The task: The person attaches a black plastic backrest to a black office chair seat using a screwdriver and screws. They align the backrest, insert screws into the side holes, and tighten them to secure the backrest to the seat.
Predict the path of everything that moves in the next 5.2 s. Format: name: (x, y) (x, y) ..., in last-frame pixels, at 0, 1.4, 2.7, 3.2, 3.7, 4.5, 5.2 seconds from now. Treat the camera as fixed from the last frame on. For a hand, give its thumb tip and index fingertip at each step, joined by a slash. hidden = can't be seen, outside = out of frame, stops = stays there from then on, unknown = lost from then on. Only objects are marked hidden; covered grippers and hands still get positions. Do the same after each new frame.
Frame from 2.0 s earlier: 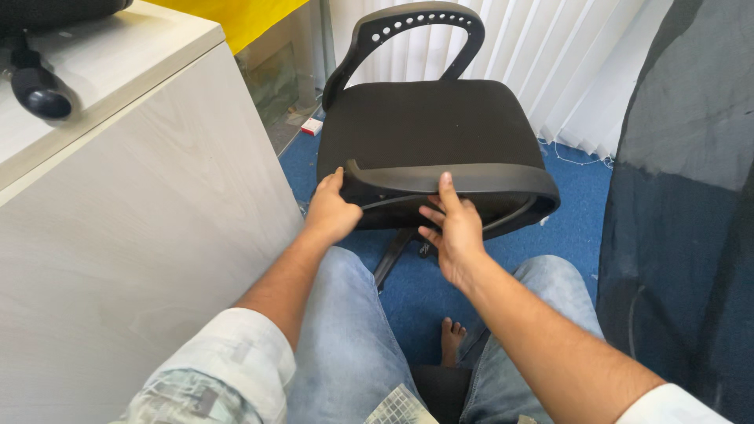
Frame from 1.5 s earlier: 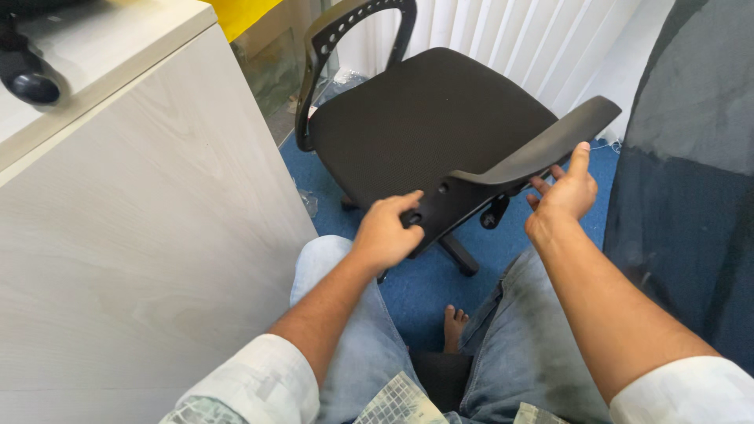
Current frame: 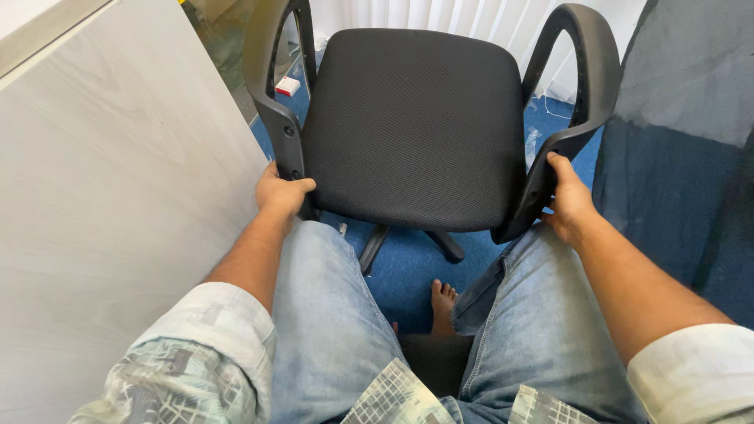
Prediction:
black office chair seat with armrests: (417, 127) (208, 266) stops
black perforated plastic backrest: outside outside outside outside outside outside (99, 14)
left hand: (312, 186)/(294, 165) outside unknown
right hand: (552, 155)/(533, 168) outside outside outside outside outside (505, 9)/(447, 23)

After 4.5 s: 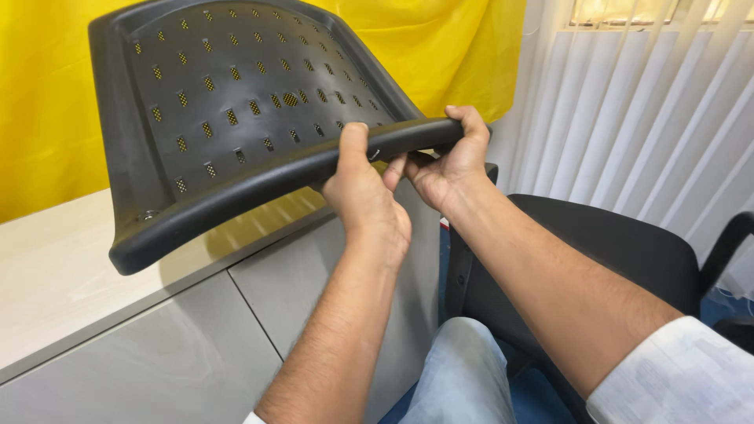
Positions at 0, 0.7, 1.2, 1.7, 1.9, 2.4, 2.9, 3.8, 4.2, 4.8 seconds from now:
black perforated plastic backrest: (259, 106) (422, 159) (580, 241) (602, 244) (586, 216) (647, 186) (622, 180) (609, 188) (589, 206) (590, 222)
left hand: (360, 126)/(357, 128) (661, 302)/(633, 267) (408, 233)/(505, 229) (508, 265)/(506, 240) (494, 236)/(494, 210) (517, 169)/(495, 154) (537, 235)/(527, 256) (560, 244)/(559, 259) (551, 267)/(551, 275) (540, 293)/(538, 294)
right hand: (454, 107)/(432, 122) (689, 179)/(632, 181) outside outside outside/(747, 282) (720, 283)/(704, 270) (657, 256)/(653, 249) (604, 248)/(592, 244) (588, 285)/(579, 278) outside

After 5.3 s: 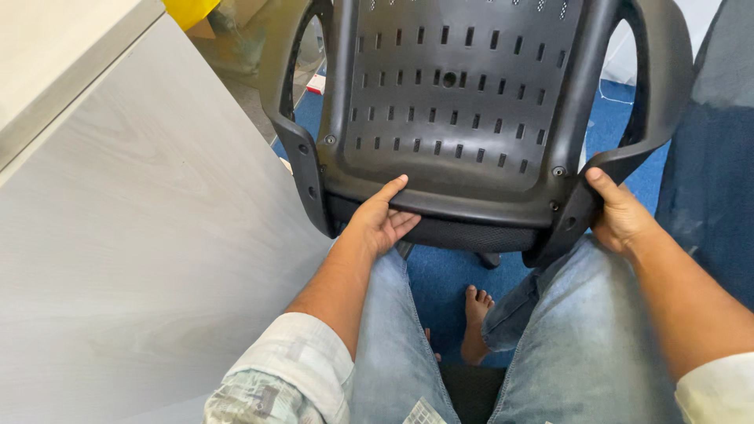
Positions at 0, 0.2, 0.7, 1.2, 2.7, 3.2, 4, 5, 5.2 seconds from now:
black office chair seat with armrests: (448, 234) (447, 237) (443, 232) (455, 228) (332, 165) (335, 166) (343, 164) (464, 302) (464, 312)
black perforated plastic backrest: (449, 80) (446, 84) (452, 84) (462, 80) (457, 93) (453, 93) (467, 80) (517, 78) (528, 79)
left hand: (403, 179)/(409, 193) (396, 180)/(399, 207) (315, 153)/(299, 147) (300, 134)/(320, 144) (246, 100)/(300, 102) (269, 116)/(314, 116) (296, 117)/(320, 129) (289, 127)/(341, 138) (305, 126)/(347, 142)
right hand: (595, 168)/(577, 163) (579, 175)/(563, 172) (598, 171)/(577, 180) (676, 149)/(603, 166) (694, 81)/(607, 77) (667, 115)/(587, 120) (639, 116)/(599, 114) (693, 163)/(634, 176) (671, 180)/(626, 193)

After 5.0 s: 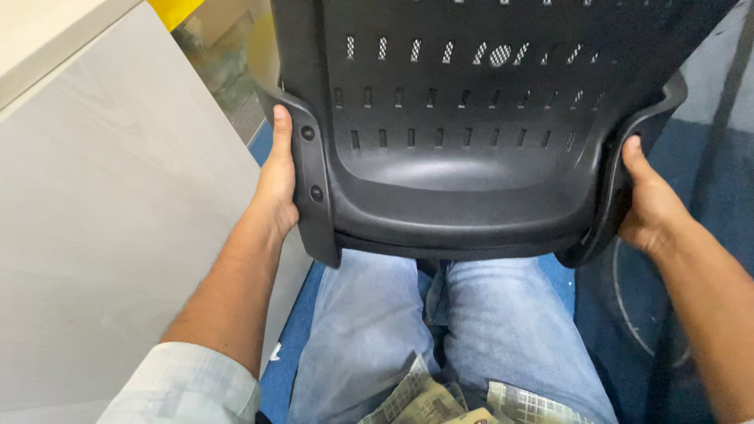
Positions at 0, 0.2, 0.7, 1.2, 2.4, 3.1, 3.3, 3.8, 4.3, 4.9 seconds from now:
black office chair seat with armrests: (450, 251) (452, 255) (468, 247) (473, 249) (475, 248) (418, 239) (417, 238) (517, 242) (514, 240) (419, 234)
black perforated plastic backrest: (483, 65) (492, 65) (537, 39) (543, 17) (547, 28) (564, 30) (563, 26) (541, 25) (543, 22) (532, 27)
left hand: (276, 107)/(324, 127) (291, 107)/(330, 131) (314, 90)/(349, 115) (316, 88)/(350, 117) (318, 99)/(344, 126) (315, 94)/(346, 114) (316, 97)/(345, 113) (314, 100)/(345, 115) (312, 102)/(346, 113) (320, 103)/(344, 118)
right hand: (633, 136)/(588, 156) (618, 153)/(582, 172) (422, 119)/(415, 94) (344, 58)/(325, 45) (432, 119)/(439, 117) (418, 233)/(422, 181) (421, 231)/(422, 184) (443, 193)/(419, 216) (437, 187)/(420, 218) (353, 179)/(378, 159)

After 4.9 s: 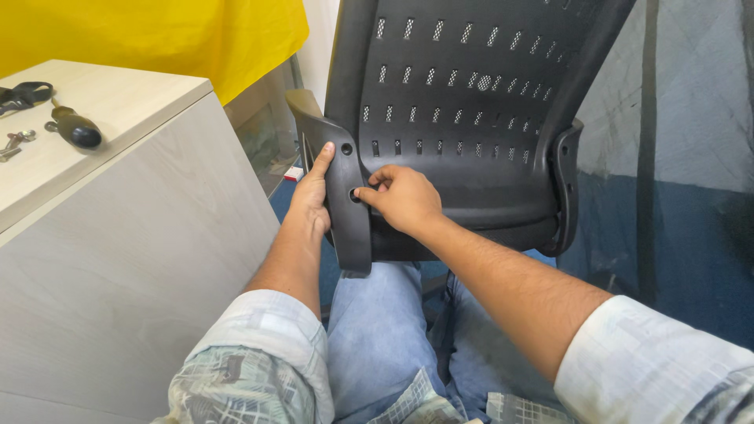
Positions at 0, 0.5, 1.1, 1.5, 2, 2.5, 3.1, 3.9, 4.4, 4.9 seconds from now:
black office chair seat with armrests: (412, 247) (419, 238) (433, 237) (454, 231) (450, 252) (439, 255) (454, 250) (463, 252) stops
black perforated plastic backrest: (477, 82) (479, 74) (473, 76) (477, 76) (483, 81) (483, 84) (483, 52) (486, 55) (491, 59) (491, 60)
left hand: (329, 143)/(347, 157) (330, 135)/(352, 147) (333, 132)/(350, 143) (332, 129)/(351, 140) (315, 138)/(339, 148) (316, 141)/(340, 150) (317, 144)/(343, 155) (337, 171)/(352, 191) (341, 175)/(348, 189) (332, 167)/(349, 178)
right hand: (356, 196)/(375, 183) (447, 204)/(448, 215) (475, 195)/(468, 205) (530, 180)/(515, 207) (532, 199)/(513, 226) (456, 194)/(481, 172) (335, 122)/(330, 101) (316, 140)/(336, 99) (327, 103)/(332, 78) (343, 97)/(345, 62)

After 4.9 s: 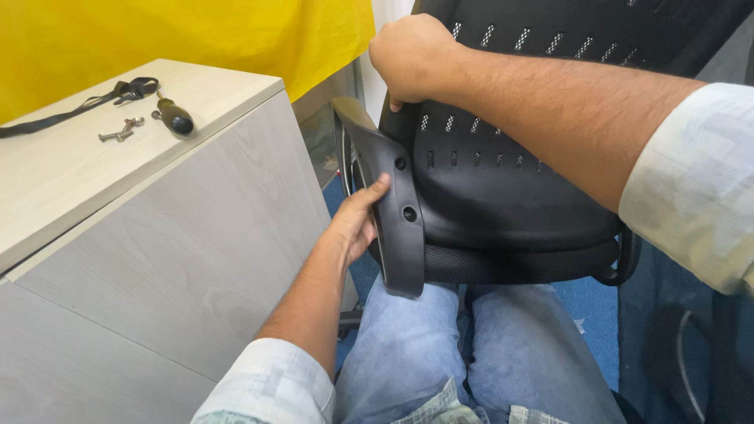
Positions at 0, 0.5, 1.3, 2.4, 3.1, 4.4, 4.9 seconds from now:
black office chair seat with armrests: (512, 263) (509, 260) (498, 263) (471, 263) (473, 266) (460, 263) (462, 262)
black perforated plastic backrest: (554, 77) (554, 73) (537, 92) (542, 90) (537, 94) stops
left hand: (386, 174)/(400, 187) (389, 161)/(402, 167) stops
right hand: (401, 109)/(406, 77) (398, 110)/(394, 80) (445, 171)/(445, 160) (472, 249)/(476, 207) (469, 248)/(472, 210) (469, 245)/(474, 212) (468, 225)/(472, 214)

